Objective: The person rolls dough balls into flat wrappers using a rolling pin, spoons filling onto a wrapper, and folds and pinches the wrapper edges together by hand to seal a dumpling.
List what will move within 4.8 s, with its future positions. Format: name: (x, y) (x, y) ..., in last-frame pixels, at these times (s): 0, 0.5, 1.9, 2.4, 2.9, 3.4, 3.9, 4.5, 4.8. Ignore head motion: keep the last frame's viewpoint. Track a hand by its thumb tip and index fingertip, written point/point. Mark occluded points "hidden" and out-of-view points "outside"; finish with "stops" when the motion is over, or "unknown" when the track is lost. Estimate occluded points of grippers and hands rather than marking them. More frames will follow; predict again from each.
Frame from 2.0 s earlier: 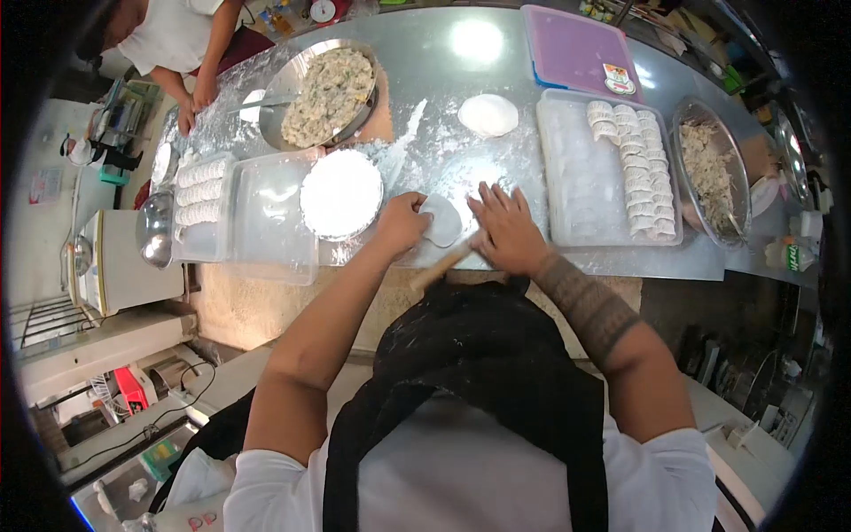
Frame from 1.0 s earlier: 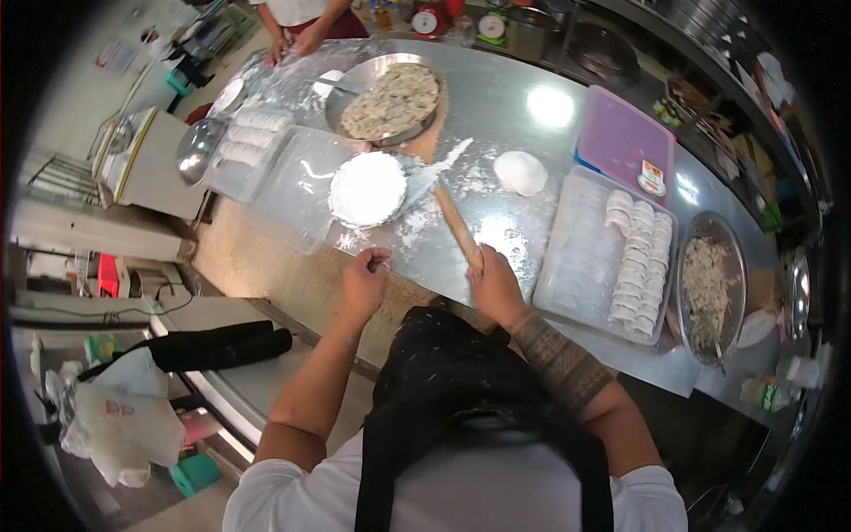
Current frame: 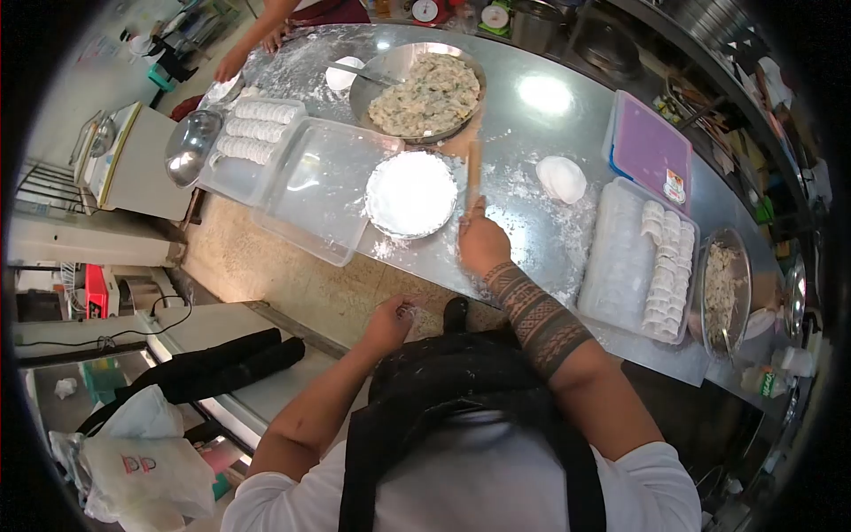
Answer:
round dumpling wrapper: (561, 177) (561, 177) (561, 177) (545, 217) (550, 220) (546, 251) (565, 243) (635, 291) (650, 292)
left hand: (410, 314)/(413, 303) (455, 275)/(461, 259) (542, 190)/(544, 181) (476, 288)/(476, 280) (506, 281)/(510, 274) (548, 226)/(567, 232) (590, 226)/(599, 226) (665, 311)/(671, 292) (689, 301)/(684, 283)
right hand: (464, 221)/(486, 201) (551, 241)/(559, 213) (663, 318)/(663, 300) (556, 233)/(570, 220) (571, 219)/(574, 215) (611, 241)/(610, 220) (672, 330)/(677, 316) (732, 358)/(737, 349) (742, 341)/(743, 337)

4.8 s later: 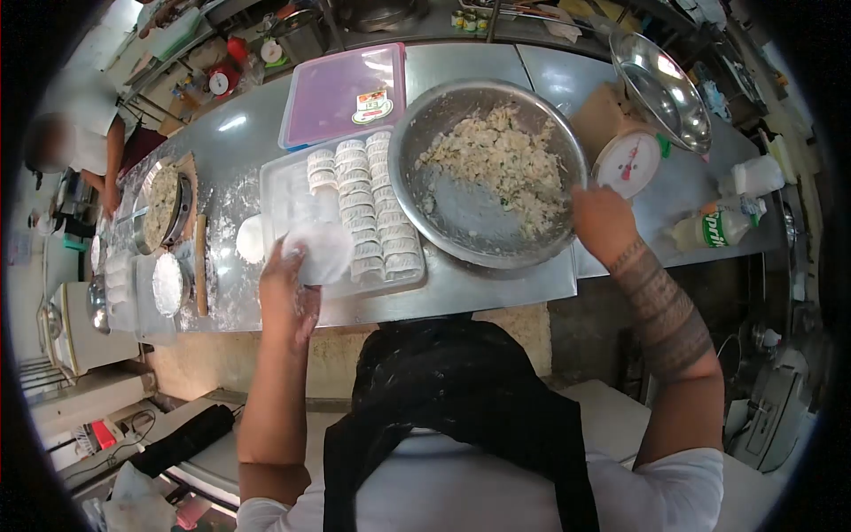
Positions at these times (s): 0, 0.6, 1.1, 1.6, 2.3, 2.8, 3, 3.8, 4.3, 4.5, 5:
round dumpling wrapper: (318, 251) (395, 263) (420, 270) (430, 273) (430, 209) (433, 200) (453, 198) (488, 212) (466, 208) (421, 194) (414, 264)
metal filling spatula: (564, 213) (499, 198) (501, 213) (491, 229) (481, 222) (502, 212) (515, 202) (532, 231) (525, 210) (540, 197) (492, 191)
left hand: (296, 247)/(300, 228) (378, 254)/(390, 244) (406, 257)/(416, 252) (420, 261)/(426, 254) (391, 194)/(416, 185) (398, 182)/(424, 176) (419, 174)/(445, 174) (451, 187)/(478, 184) (423, 183)/(454, 180) (383, 179)/(405, 171) (401, 251)/(411, 248)
right hand: (578, 206)/(579, 200) (516, 200)/(509, 191) (526, 222)/(514, 211) (532, 235)/(508, 224) (555, 252)/(512, 225) (582, 262)/(542, 222) (582, 248)/(552, 211) (600, 262)/(567, 230) (602, 256)/(570, 219) (597, 227)/(569, 197) (526, 208)/(512, 193)

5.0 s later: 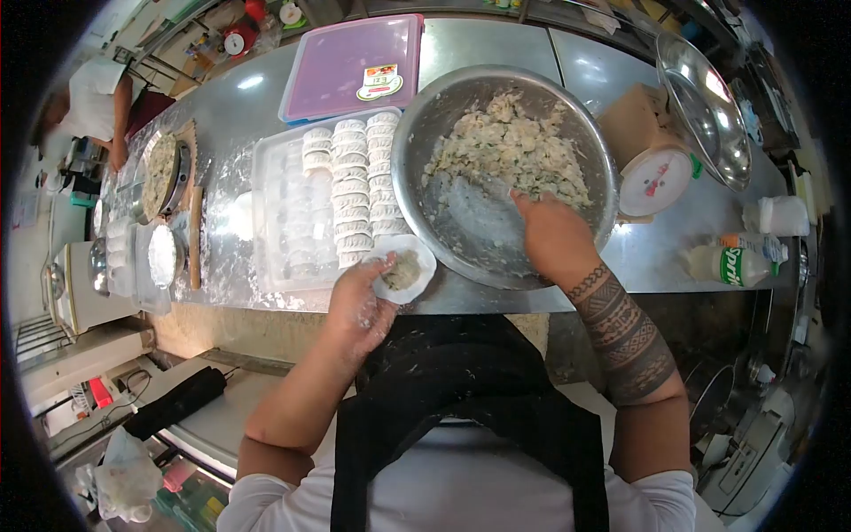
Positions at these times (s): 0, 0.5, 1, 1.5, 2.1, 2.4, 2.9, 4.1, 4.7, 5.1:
round dumpling wrapper: (400, 269) (405, 268) (396, 257) (392, 253) (373, 238) (353, 239) (310, 248) (293, 247) (280, 288) (214, 330)
metal filling spatula: (500, 190) (495, 198) (481, 222) (479, 199) (416, 239) (413, 245) (355, 257) (525, 195) (533, 231) (533, 231)
left hand: (386, 256)/(399, 250) (394, 259)/(402, 253) (382, 244)/(396, 240) (375, 242)/(389, 237) (336, 223)/(363, 208) (316, 226)/(343, 208) (271, 229)/(304, 206) (256, 234)/(288, 209) (247, 308)/(289, 256) (250, 352)/(222, 285)
right hand: (533, 218)/(521, 198) (533, 224)/(519, 208) (525, 238)/(503, 223) (524, 211)/(508, 199) (523, 265)/(471, 240) (528, 290)/(467, 256) (470, 300)/(405, 266) (536, 200)/(534, 179) (324, 300)/(301, 289) (239, 368)/(215, 321)

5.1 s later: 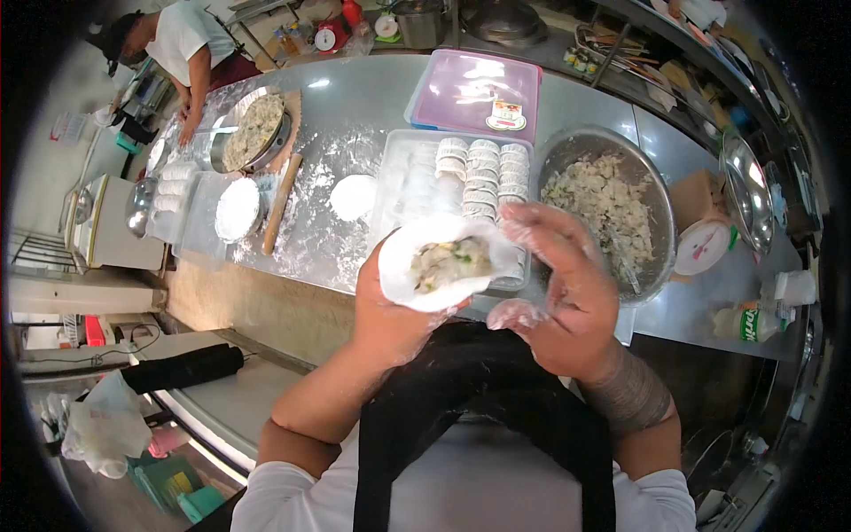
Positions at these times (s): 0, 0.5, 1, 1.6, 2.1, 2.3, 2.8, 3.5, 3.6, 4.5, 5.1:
round dumpling wrapper: (443, 263) (370, 278) (326, 272) (312, 260) (329, 249) (351, 252) (410, 273) (389, 257) (383, 257) (325, 266) (324, 272)
left hand: (467, 296)/(438, 228) (398, 319)/(380, 240) (351, 314)/(343, 244) (329, 290)/(331, 236) (338, 282)/(343, 214) (358, 282)/(354, 224) (424, 299)/(418, 250) (395, 279)/(390, 238) (387, 281)/(385, 239) (325, 284)/(329, 246) (324, 294)/(324, 252)
right hand: (488, 300)/(505, 242) (433, 298)/(427, 274) (375, 297)/(376, 272) (358, 288)/(359, 271) (384, 278)/(384, 259) (401, 281)/(402, 262) (461, 289)/(463, 273) (434, 279)/(436, 257) (427, 278)/(428, 256) (352, 278)/(354, 262) (346, 277)/(348, 264)

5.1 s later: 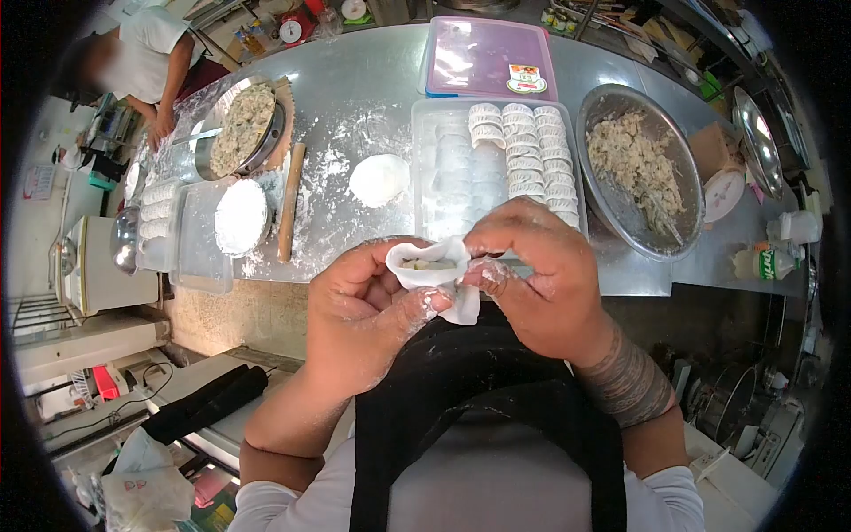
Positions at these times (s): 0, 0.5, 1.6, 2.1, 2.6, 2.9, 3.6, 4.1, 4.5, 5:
round dumpling wrapper: (433, 271) (442, 285) (427, 291) (425, 289) (414, 292) (409, 293) (408, 296) (409, 293) (413, 301) (429, 248)
left hand: (439, 301)/(422, 246) (437, 307)/(423, 253) (427, 290)/(411, 243) (424, 284)/(410, 236) (417, 288)/(409, 245) (413, 287)/(404, 245) (408, 284)/(402, 248) (407, 270)/(400, 241) (411, 280)/(410, 252) (420, 269)/(406, 215)
right hand: (467, 274)/(470, 257) (472, 289)/(476, 269) (457, 289)/(457, 268) (458, 278)/(461, 261) (443, 279)/(444, 258) (443, 275)/(446, 255) (439, 270)/(442, 246) (438, 280)/(437, 256) (439, 283)/(436, 252) (444, 276)/(445, 223)

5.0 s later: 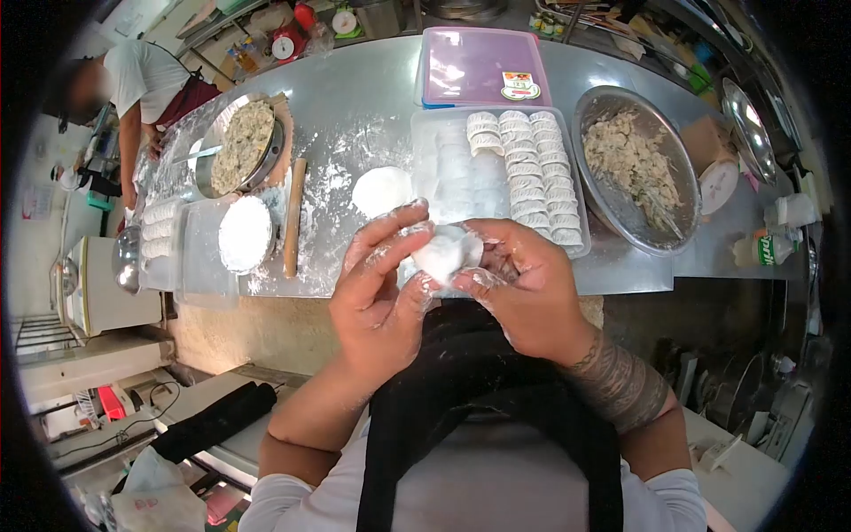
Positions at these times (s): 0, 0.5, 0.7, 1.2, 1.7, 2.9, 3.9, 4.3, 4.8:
round dumpling wrapper: (444, 254) (452, 254) (462, 245) (478, 191) (488, 189) (488, 156) stops
left hand: (434, 276)/(418, 224) (452, 272)/(441, 221) (464, 265)/(456, 216) (487, 198)/(477, 173) (486, 207)/(482, 171) (481, 173)/(477, 152) (392, 270)/(384, 256) (370, 313)/(360, 305) (362, 285)/(355, 279)
right hand: (457, 281)/(455, 231) (478, 275)/(477, 226) (482, 263)/(485, 219) (542, 248)/(551, 216) (555, 237)/(557, 208) (516, 175)/(519, 132) (443, 181)/(443, 177) (360, 198)/(372, 180) (372, 183)/(381, 178)

